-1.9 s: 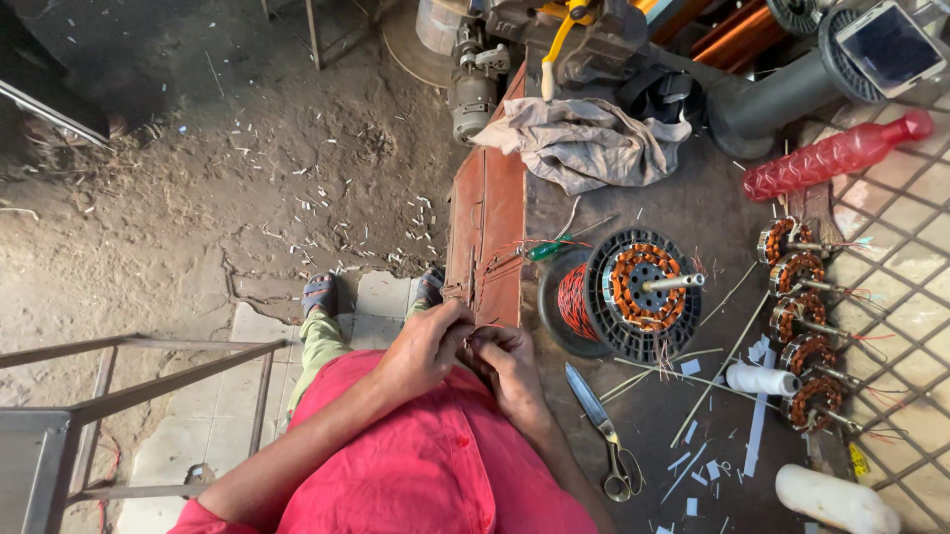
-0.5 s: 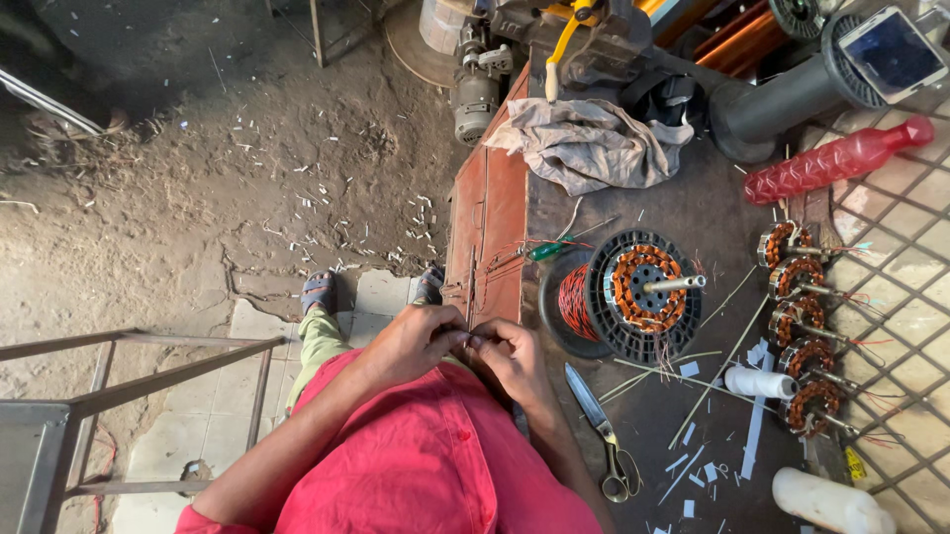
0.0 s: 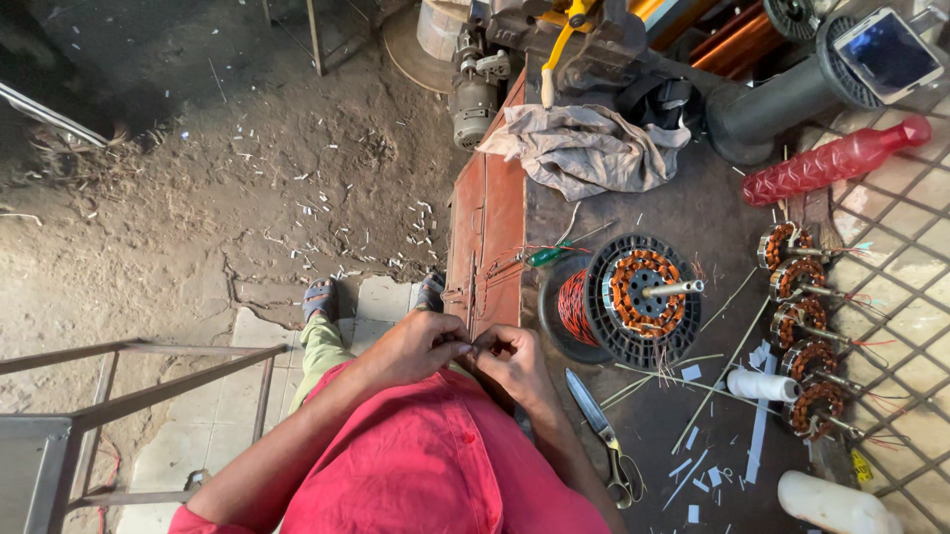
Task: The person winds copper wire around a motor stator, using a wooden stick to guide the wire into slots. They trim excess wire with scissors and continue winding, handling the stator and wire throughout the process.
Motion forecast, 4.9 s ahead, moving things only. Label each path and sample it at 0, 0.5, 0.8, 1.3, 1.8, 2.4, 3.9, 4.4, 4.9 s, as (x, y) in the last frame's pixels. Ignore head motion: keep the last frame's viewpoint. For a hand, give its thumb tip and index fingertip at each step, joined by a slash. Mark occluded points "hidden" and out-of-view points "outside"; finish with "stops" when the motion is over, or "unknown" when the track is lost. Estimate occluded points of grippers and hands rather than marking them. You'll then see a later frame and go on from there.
red and black lead wires: (472, 349) (469, 350) (459, 355) (395, 307) (393, 324) (382, 322) (472, 330) stops
left hand: (463, 349)/(464, 344) (462, 347)/(463, 343) (459, 343)/(453, 359) (449, 347)/(458, 347) (457, 348)/(461, 345) (445, 347)/(455, 348) (461, 331)/(466, 324) (467, 328)/(476, 320) (467, 329)/(476, 322)
right hand: (476, 353)/(476, 355) (472, 352)/(477, 350) (469, 354)/(476, 350) (467, 353)/(464, 354) (472, 352)/(472, 352) (469, 356)/(470, 359) (484, 327)/(485, 327) stops

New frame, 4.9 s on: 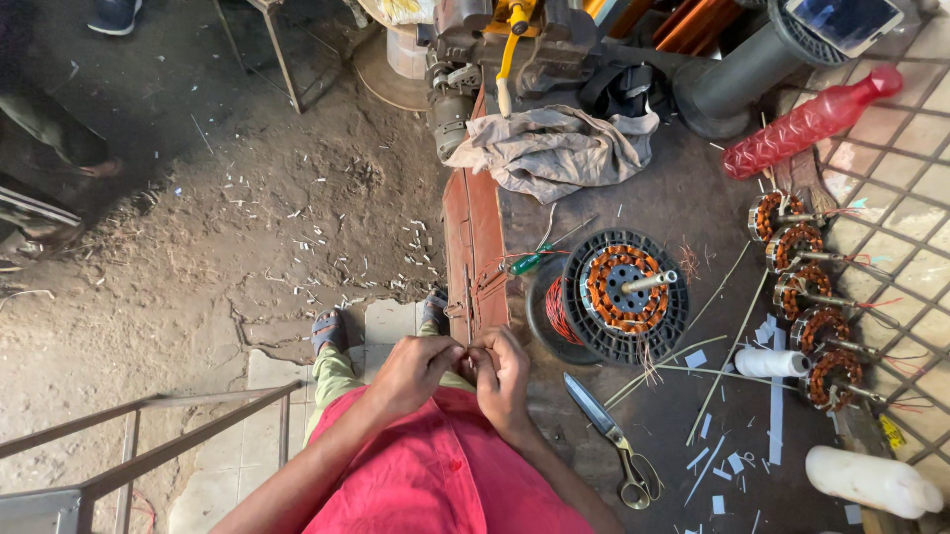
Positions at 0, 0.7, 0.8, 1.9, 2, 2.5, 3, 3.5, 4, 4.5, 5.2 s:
copper-wound stator with steel shaft: (625, 288) (625, 288) (625, 288) (625, 288) (625, 288) (625, 288) (632, 285) (474, 337) (464, 358) (470, 357) (471, 349)
red and black lead wires: (465, 353) (469, 347) (469, 350) (459, 357) (454, 355) (647, 309) (654, 289) (581, 314) (590, 334) (590, 340) (569, 338)
left hand: (453, 356)/(461, 348) (453, 355)/(463, 346) (452, 356)/(463, 348) (452, 357)/(458, 353) (445, 352)/(452, 351) (458, 359)/(468, 347) (449, 351)/(452, 328) (464, 425)/(448, 273) (428, 431)/(471, 320) (443, 436)/(461, 296) (442, 398)/(487, 321)
right hand: (478, 350)/(476, 351) (480, 350)/(478, 350) (480, 349)/(478, 349) (460, 366)/(466, 363) (460, 369)/(461, 362) (651, 322)/(652, 312) (665, 291)/(659, 278) (594, 310)/(582, 301) (626, 323)/(618, 326) (630, 330)/(613, 332) (591, 344)/(573, 330)

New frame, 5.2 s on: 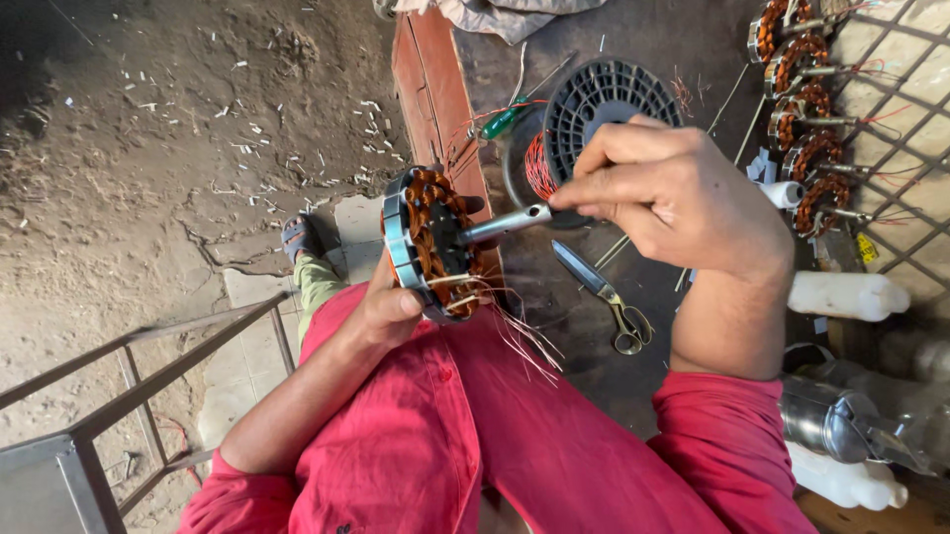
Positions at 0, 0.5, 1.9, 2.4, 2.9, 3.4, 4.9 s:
copper-wound stator with steel shaft: (436, 242) (445, 229) (362, 240) (352, 233) (471, 207) (485, 221) (446, 226)
red and black lead wires: (554, 209) (555, 184) (478, 161) (436, 150) (639, 129) (657, 113) (629, 151)
left hand: (413, 303)/(456, 203) (405, 251)/(464, 223) (389, 248)/(424, 205) (441, 234)/(465, 221) (465, 289)/(493, 227) (507, 326)/(494, 211) (476, 341)/(483, 266)
right hand: (582, 212)/(558, 198) (581, 189)/(565, 172) (495, 166)/(499, 134) (530, 258)/(534, 225) (595, 313)/(609, 287) (614, 288)/(625, 276) (564, 277)/(611, 252)

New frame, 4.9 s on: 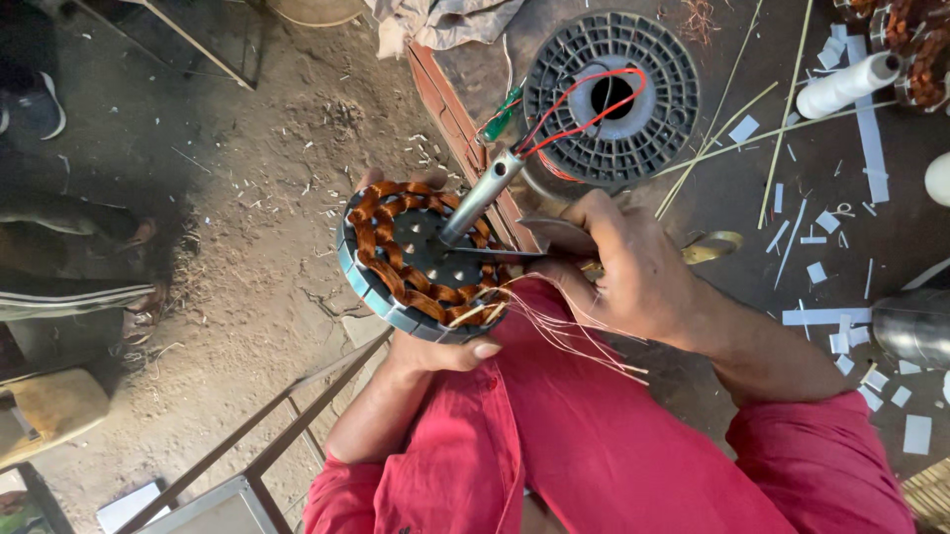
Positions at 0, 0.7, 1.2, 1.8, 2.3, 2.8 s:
copper-wound stator with steel shaft: (425, 255) (446, 250) (461, 245) (459, 244) (459, 261) (459, 272)
red and black lead wires: (582, 104) (598, 117) (615, 100) (582, 107) (571, 117) (541, 123)
brass-handled scissors: (594, 258) (682, 254) (701, 122) (661, 238) (622, 271) (667, 278)
left hand: (490, 352)/(481, 276) (429, 327)/(473, 225) (437, 321)/(500, 235) (485, 339)/(487, 239) (540, 352)/(501, 257) (537, 322)/(529, 265)
right hand: (539, 269)/(571, 229) (609, 251)/(645, 211) (665, 91)/(744, 9) (642, 236)/(639, 212) (553, 276)/(592, 230) (581, 288)/(598, 237)

